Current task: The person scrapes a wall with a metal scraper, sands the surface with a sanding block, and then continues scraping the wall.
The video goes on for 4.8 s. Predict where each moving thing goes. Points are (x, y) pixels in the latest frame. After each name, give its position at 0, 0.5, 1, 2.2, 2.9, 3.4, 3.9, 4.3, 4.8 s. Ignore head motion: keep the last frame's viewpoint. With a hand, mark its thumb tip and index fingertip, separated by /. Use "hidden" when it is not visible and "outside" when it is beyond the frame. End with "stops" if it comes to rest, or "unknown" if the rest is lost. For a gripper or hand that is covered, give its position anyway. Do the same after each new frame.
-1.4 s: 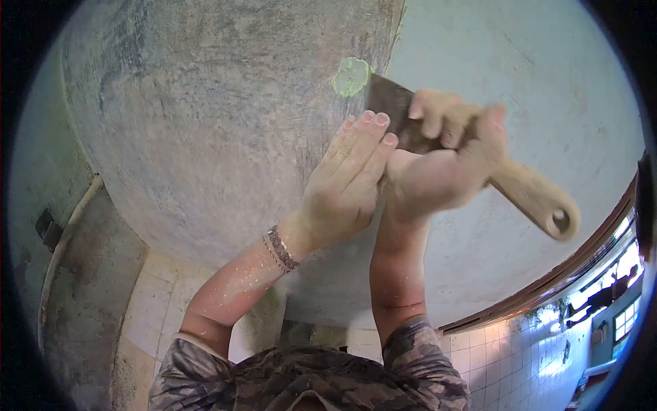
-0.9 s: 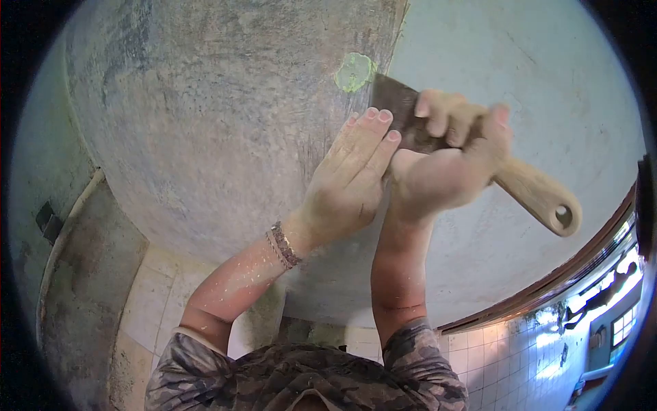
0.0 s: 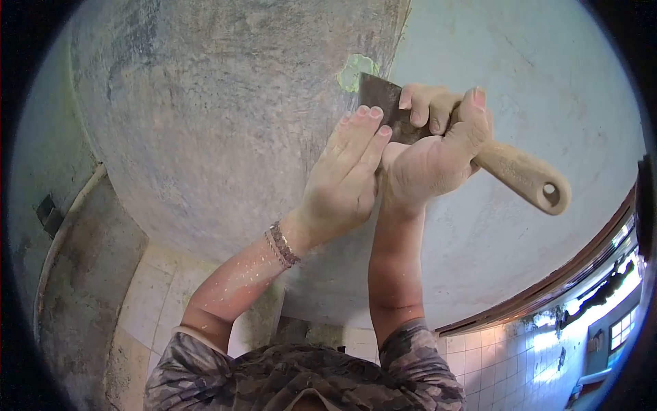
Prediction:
metal scraper with wooden handle: (450, 136) (454, 125) (463, 109) (478, 46) (472, 70) (305, 228) (291, 201) (299, 190) (302, 196)
left hand: (373, 163)/(385, 129) (380, 167)/(393, 128) (387, 177)/(398, 129) unknown
right hand: (489, 98)/(461, 121) (502, 96)/(472, 117) (505, 74)/(471, 103) outside/(439, 26) (452, 9)/(447, 55) (287, 236)/(291, 227) (301, 170)/(291, 139) (313, 144)/(313, 105) (316, 138)/(316, 107)

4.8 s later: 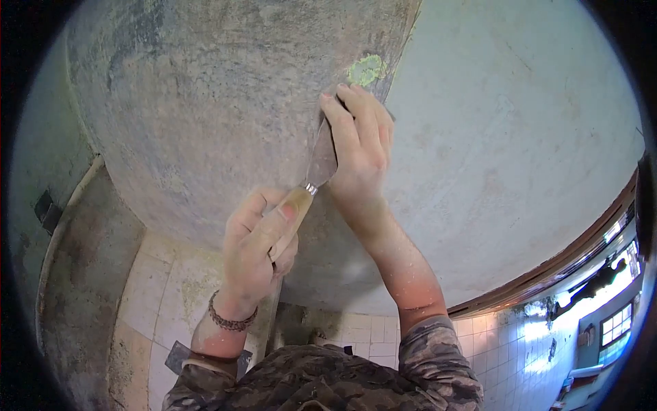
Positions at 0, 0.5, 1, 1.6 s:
left hand: (280, 202)/(295, 208) (287, 195)/(299, 202) (293, 197)/(306, 200) (284, 199)/(297, 203)

